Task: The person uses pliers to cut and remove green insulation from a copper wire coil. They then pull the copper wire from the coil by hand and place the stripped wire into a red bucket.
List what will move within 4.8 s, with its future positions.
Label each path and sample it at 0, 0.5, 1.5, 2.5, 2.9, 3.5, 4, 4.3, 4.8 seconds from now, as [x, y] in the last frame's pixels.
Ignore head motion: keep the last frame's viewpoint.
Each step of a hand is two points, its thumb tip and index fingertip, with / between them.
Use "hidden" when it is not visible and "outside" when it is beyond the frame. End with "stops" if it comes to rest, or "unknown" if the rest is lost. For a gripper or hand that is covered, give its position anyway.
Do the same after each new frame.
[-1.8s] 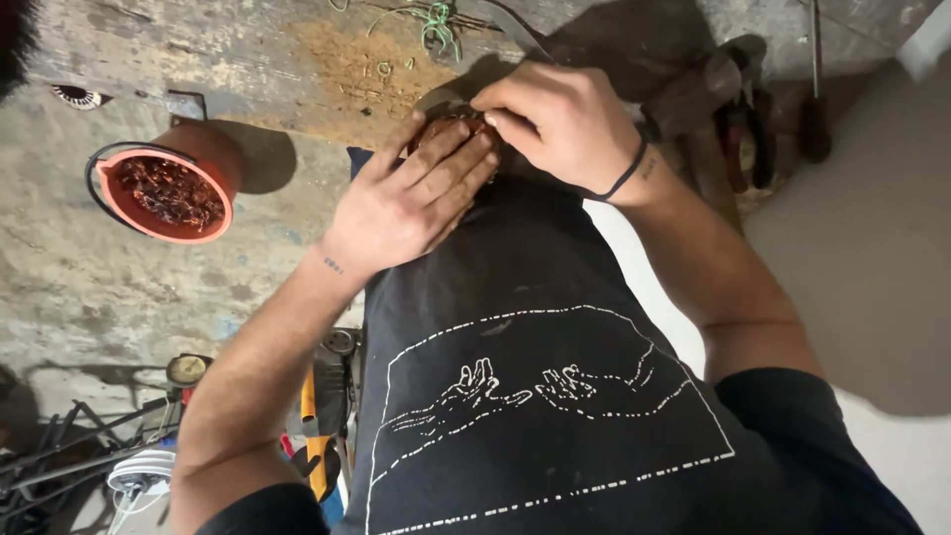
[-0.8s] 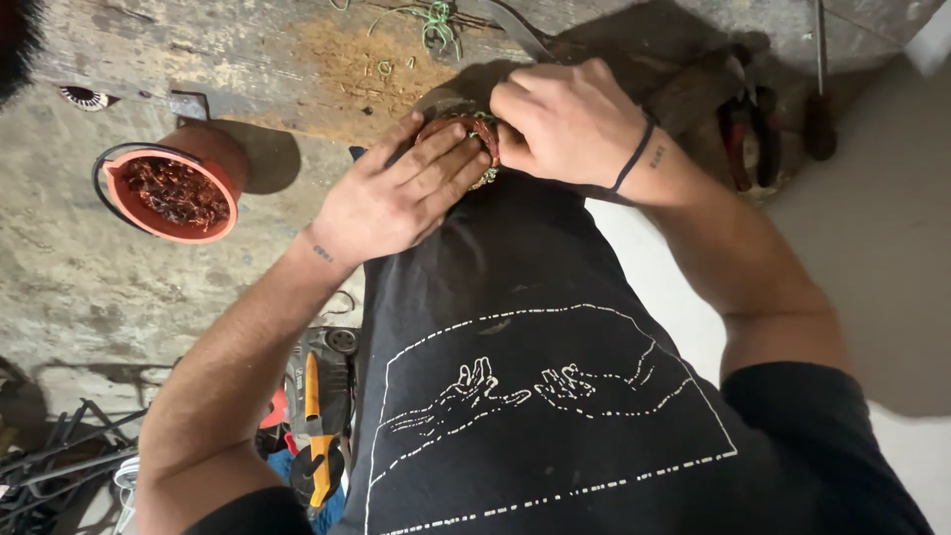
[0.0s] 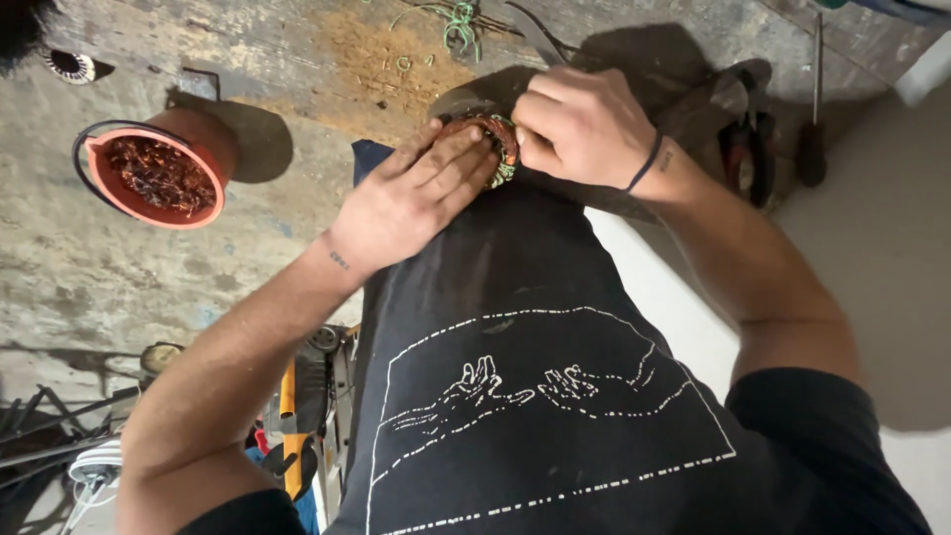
copper wire coil (motor stator): [478, 150] [478, 150] [503, 148] [491, 149] [467, 136] [486, 144] [491, 142] [498, 142] [510, 139]
red and black cutting pliers: [747, 141] [747, 141] [748, 141] [744, 172] [579, 171] [581, 162] [571, 168] [568, 175] [577, 170]
left hand: [456, 197]/[491, 156] [456, 199]/[498, 157] [505, 114]/[505, 73] [499, 118]/[503, 90] [486, 96]/[481, 73] [498, 90]/[505, 73] [513, 157]/[504, 90] [513, 176]/[510, 97] [532, 183]/[540, 70]
right hand: [519, 127]/[534, 125] [509, 124]/[502, 99] [719, 161]/[762, 129] [673, 211]/[676, 188] [577, 199]/[588, 157] [575, 194]/[595, 126] [577, 197]/[583, 174] [580, 218]/[564, 210] [590, 217]/[559, 216]

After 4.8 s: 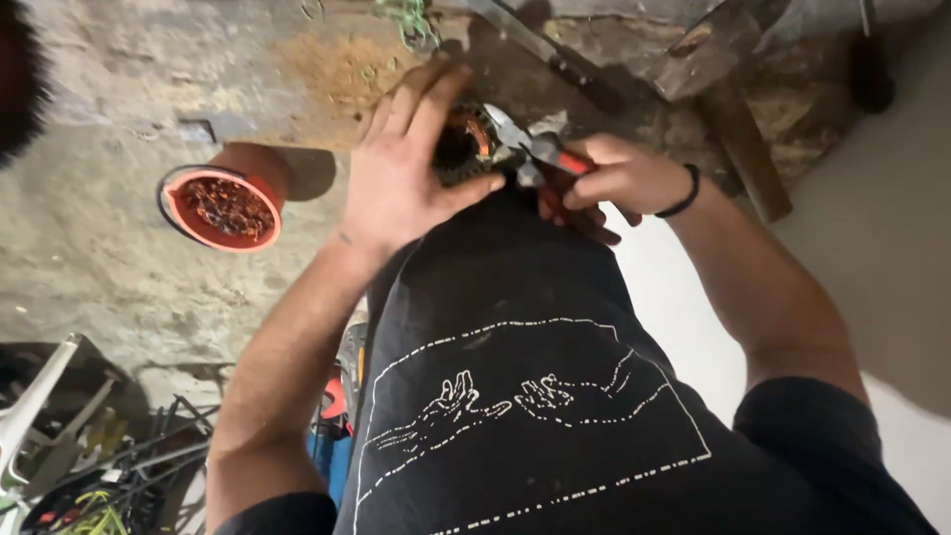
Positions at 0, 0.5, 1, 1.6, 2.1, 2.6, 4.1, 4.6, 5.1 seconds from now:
copper wire coil (motor stator): [458, 146] [442, 168] [444, 173] [432, 157] [446, 175] [434, 176] [447, 176] [457, 196] [458, 199]
red and black cutting pliers: [547, 160] [518, 202] [517, 201] [535, 123] [528, 72] [557, 104] [543, 113] [560, 167] [563, 180]
curly green insulation strand: hidden hidden hidden hidden hidden hidden [412, 168] [435, 189] [440, 199]
left hand: [496, 183]/[466, 72] [472, 197]/[430, 103] [478, 189]/[420, 119] [467, 184]/[429, 99] [457, 178]/[429, 35] [453, 175]/[442, 115] [486, 202]/[428, 103] [481, 219]/[451, 132] [478, 223]/[459, 138]
right hand: [578, 205]/[550, 208] [537, 228]/[500, 234] [546, 206]/[505, 226] [553, 154]/[559, 125] [543, 97]/[527, 62] [564, 126]/[561, 78] [568, 112]/[556, 76] [560, 204]/[566, 189] [558, 217]/[552, 192]

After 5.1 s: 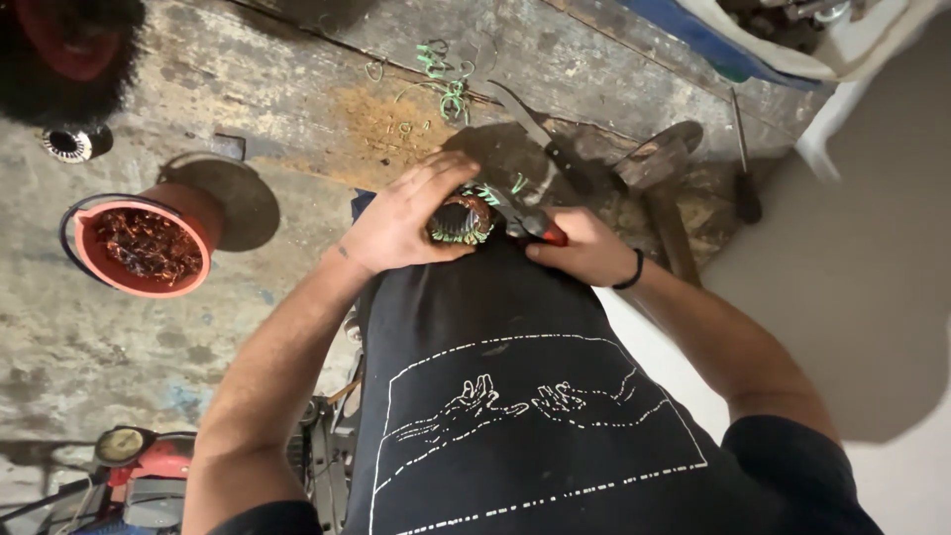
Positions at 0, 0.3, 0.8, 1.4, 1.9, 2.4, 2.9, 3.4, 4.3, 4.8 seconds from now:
copper wire coil (motor stator): [459, 218] [460, 219] [462, 223] [445, 188] [474, 190] [474, 190] [457, 184] [456, 176] [464, 178] [464, 184]
red and black cutting pliers: [535, 226] [541, 226] [542, 218] [540, 153] [534, 154] [555, 165] [544, 153] [549, 156] [533, 140] [530, 152]
curly green insulation strand: [484, 193] [494, 194] [498, 188] [490, 118] [463, 115] [499, 88] stops
left hand: [466, 245]/[474, 165] [467, 243]/[479, 176] [471, 249]/[464, 196] [462, 232]/[441, 135] [474, 137]/[481, 103] [424, 132]/[448, 93] [458, 146]/[466, 133] [458, 138]/[463, 133] [457, 138]/[469, 130] [466, 141]/[473, 126]
right hand: [529, 255]/[523, 236] [535, 255]/[535, 237] [545, 250]/[524, 241] [531, 188]/[520, 181] [542, 187]/[521, 148] [573, 185]/[560, 142] [568, 169]/[547, 131] [570, 173]/[553, 138] [568, 141]/[525, 100] [558, 157]/[530, 122]

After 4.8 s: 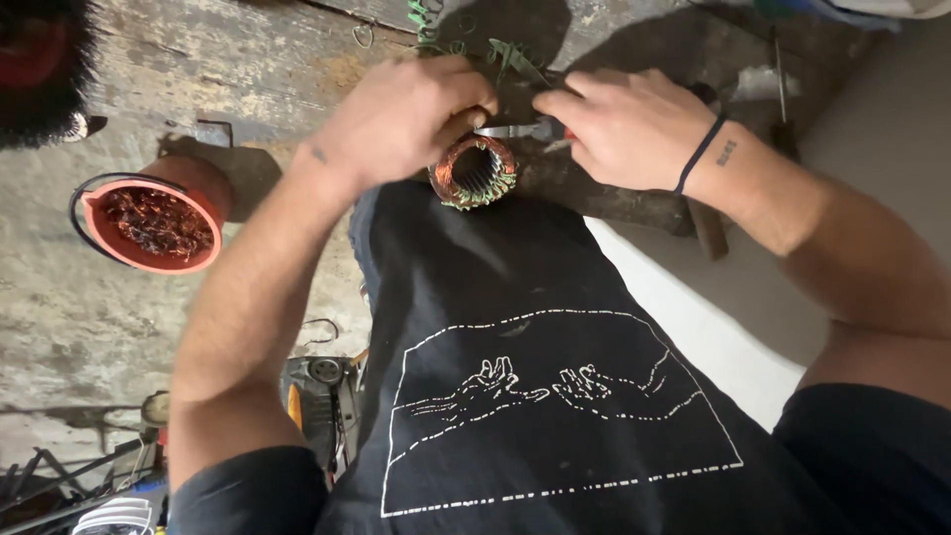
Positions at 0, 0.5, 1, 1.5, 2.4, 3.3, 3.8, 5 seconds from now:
copper wire coil (motor stator): [474, 171] [486, 173] [488, 173] [479, 158] [461, 155] [495, 173] [493, 178] [497, 182]
red and black cutting pliers: [547, 131] [571, 115] [565, 171] [585, 181] [548, 184] [552, 181] [559, 174] [541, 169]
left hand: [475, 124]/[482, 107] [486, 155]/[472, 72] [500, 163]/[530, 133] [451, 106]/[471, 61] [481, 183]/[454, 104] [516, 135]/[524, 130] [510, 141]/[507, 128] [501, 162]/[496, 130]
right hand: [579, 136]/[547, 96] [575, 157]/[560, 145] [573, 197]/[547, 150] [588, 224]/[567, 181] [559, 219]/[550, 162] [565, 216]/[570, 159] [577, 212]/[581, 145] [557, 196]/[546, 156]

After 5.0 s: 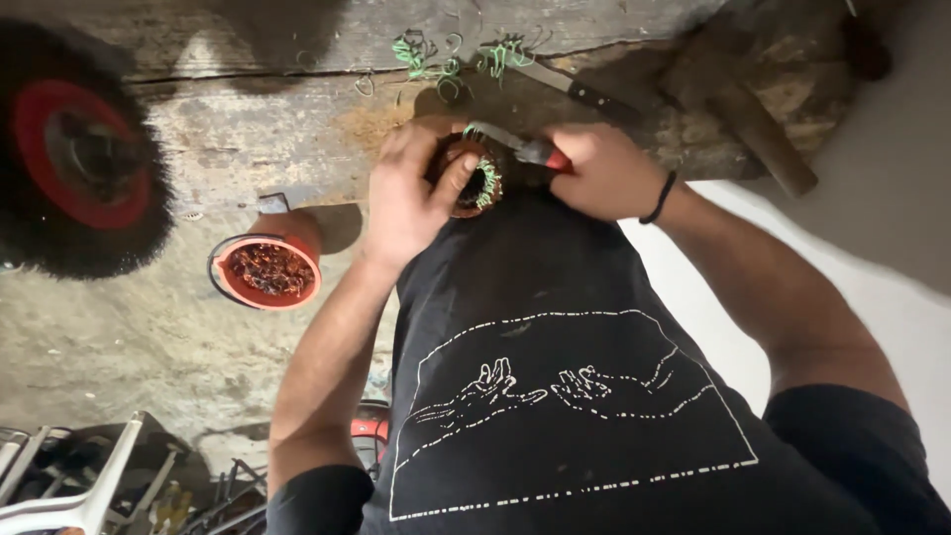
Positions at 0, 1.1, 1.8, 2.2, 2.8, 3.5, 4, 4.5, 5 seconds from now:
copper wire coil (motor stator): [468, 180] [462, 187] [462, 185] [463, 188] [460, 186] [462, 186] [465, 189] [465, 191] [449, 192]
red and black cutting pliers: [536, 152] [532, 166] [539, 158] [541, 163] [532, 154] [533, 154] [536, 161] [517, 175] [494, 184]
long green insulation strand: hidden hidden hidden [483, 136] [481, 133] [487, 128] [495, 135] [484, 155] [461, 155]
left hand: [470, 159]/[459, 127] [455, 157]/[461, 131] [459, 147]/[460, 127] [468, 126]/[460, 128] [458, 131]/[453, 123] [454, 138]/[454, 114] [465, 147]/[461, 119] [500, 215]/[436, 115] [477, 194]/[409, 154]
right hand: [560, 176]/[539, 137] [562, 189]/[535, 120] [562, 180]/[545, 136] [560, 196]/[539, 186] [558, 174]/[530, 112] [555, 172]/[537, 130] [559, 181]/[535, 178] [514, 191]/[528, 172] [496, 180]/[496, 204]

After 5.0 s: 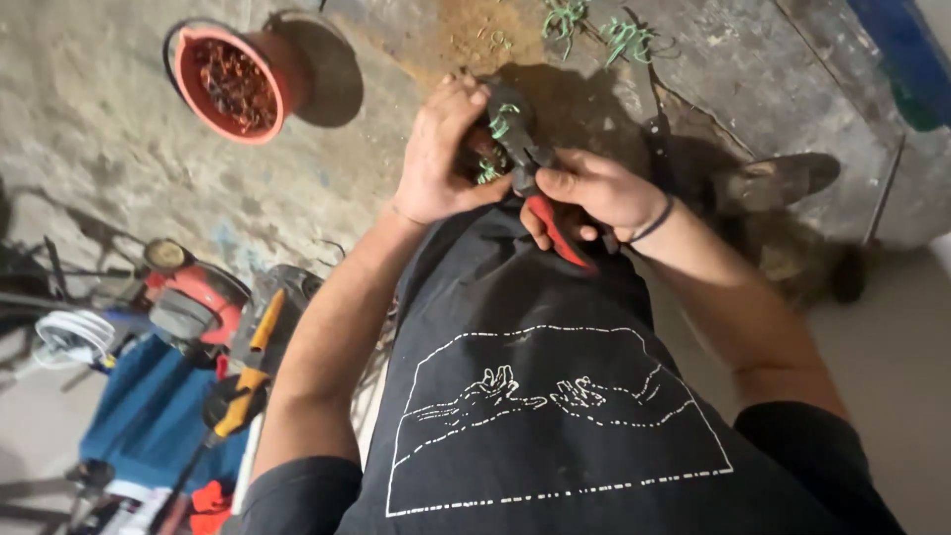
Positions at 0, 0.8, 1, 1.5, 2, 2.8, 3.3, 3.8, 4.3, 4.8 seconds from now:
copper wire coil (motor stator): [483, 153] [483, 142] [486, 148] [498, 146] [489, 118] [499, 123] [527, 119] [536, 98] [544, 98] [541, 106]
red and black cutting pliers: [535, 175] [567, 159] [576, 166] outside [617, 143] [631, 171] [640, 158] [635, 166] [663, 166] [614, 163]
long green insulation strand: [502, 122] [572, 79] [599, 83] [619, 68] [640, 53] [555, 13] outside stops
left hand: [505, 171]/[479, 96] [508, 157]/[481, 94] [507, 164]/[488, 103] [505, 160]/[492, 98] [514, 140]/[502, 33] [522, 58]/[554, 1] [523, 142]/[547, 114] [547, 110]/[545, 92] [550, 103]/[544, 84] [547, 101]/[548, 82]
right hand: [542, 174]/[521, 193] [599, 151]/[553, 164] [602, 160]/[562, 167] outside/[906, 121] [608, 148]/[607, 130] [603, 224]/[605, 190] [620, 213]/[614, 175] [607, 207]/[616, 173] [632, 210]/[635, 165] [595, 210]/[605, 163]

